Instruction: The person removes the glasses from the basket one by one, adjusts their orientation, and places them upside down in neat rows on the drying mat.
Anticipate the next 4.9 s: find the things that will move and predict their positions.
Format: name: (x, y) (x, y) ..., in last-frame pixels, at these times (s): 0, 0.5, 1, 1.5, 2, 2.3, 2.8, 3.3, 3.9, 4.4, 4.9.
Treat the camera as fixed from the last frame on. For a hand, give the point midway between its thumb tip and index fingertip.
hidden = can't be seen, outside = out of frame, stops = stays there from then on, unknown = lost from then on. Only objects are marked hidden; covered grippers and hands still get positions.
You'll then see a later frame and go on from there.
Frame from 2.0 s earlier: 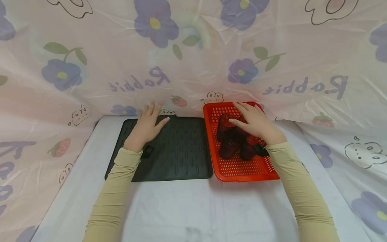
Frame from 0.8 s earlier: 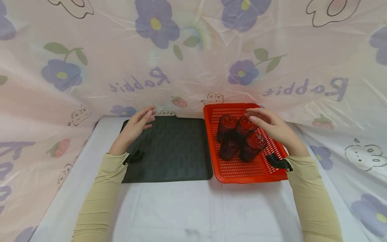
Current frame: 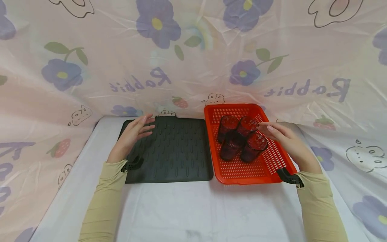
dark translucent drinking glass: (254, 147) (254, 147) (254, 147) (254, 147) (254, 147) (254, 149) (256, 150) (262, 147) (265, 134) (260, 121) (235, 117)
left hand: (150, 116) (152, 123) (152, 124) (151, 124) (153, 125) (154, 125) (156, 126) (159, 128) (159, 128) (160, 127) (166, 124)
right hand: (267, 128) (269, 130) (268, 129) (264, 132) (257, 142) (257, 143) (258, 145) (265, 141) (268, 126) (265, 113) (242, 107)

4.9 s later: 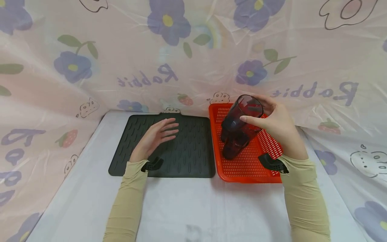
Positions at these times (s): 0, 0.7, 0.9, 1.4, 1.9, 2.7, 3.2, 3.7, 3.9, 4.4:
dark translucent drinking glass: (242, 114) (215, 117) (212, 118) (207, 119) (202, 123) (194, 127) (190, 129) (188, 133) (184, 134) (175, 135)
left hand: (171, 120) (184, 120) (187, 122) (193, 127) (193, 126) (185, 127) (178, 123) (174, 123) (172, 124) (165, 125)
right hand: (248, 105) (220, 109) (217, 110) (213, 111) (209, 115) (207, 124) (205, 132) (209, 132) (215, 130) (234, 123)

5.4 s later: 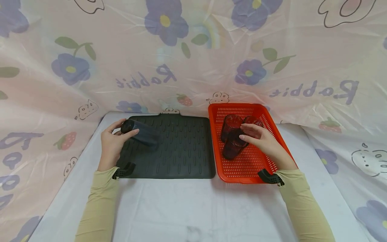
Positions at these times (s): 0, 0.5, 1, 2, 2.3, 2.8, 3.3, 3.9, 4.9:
dark translucent drinking glass: (140, 133) (130, 133) stops
dark translucent drinking glass: (234, 145) (234, 145) (234, 145) (234, 145) (237, 143) (238, 144) (239, 144) (238, 146) (243, 138)
left hand: (131, 124) (124, 124) (121, 124) (122, 123) (121, 123) stops

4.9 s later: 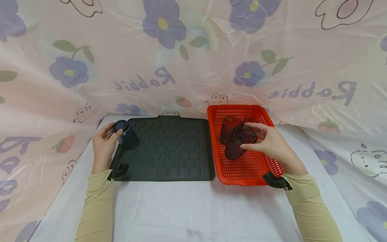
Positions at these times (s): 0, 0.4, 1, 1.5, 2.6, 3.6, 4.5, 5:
dark translucent drinking glass: (240, 143) (238, 137) (228, 128) (220, 127) (207, 127) (206, 130) (199, 131) (192, 132)
left hand: (117, 126) (117, 126) (116, 126) (118, 128) (178, 135) (198, 135) (189, 132) (181, 129)
right hand: (244, 135) (244, 129) (235, 120) (228, 119) (223, 119) (223, 123) (218, 127) (211, 131)

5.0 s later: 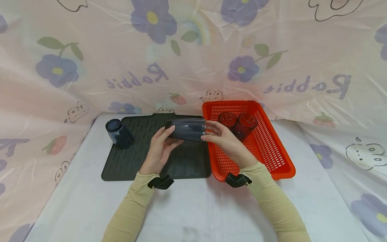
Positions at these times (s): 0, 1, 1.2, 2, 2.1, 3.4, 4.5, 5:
dark translucent drinking glass: (186, 130) (163, 128) (157, 128) (146, 131) (145, 131) (141, 131) (144, 133) (143, 134)
left hand: (175, 127) (151, 124) (144, 124) (133, 126) (133, 127) (138, 123) (141, 125) (140, 125)
right hand: (205, 129) (218, 120) (228, 118) (251, 118) (254, 119) (264, 113) (261, 110) (259, 110)

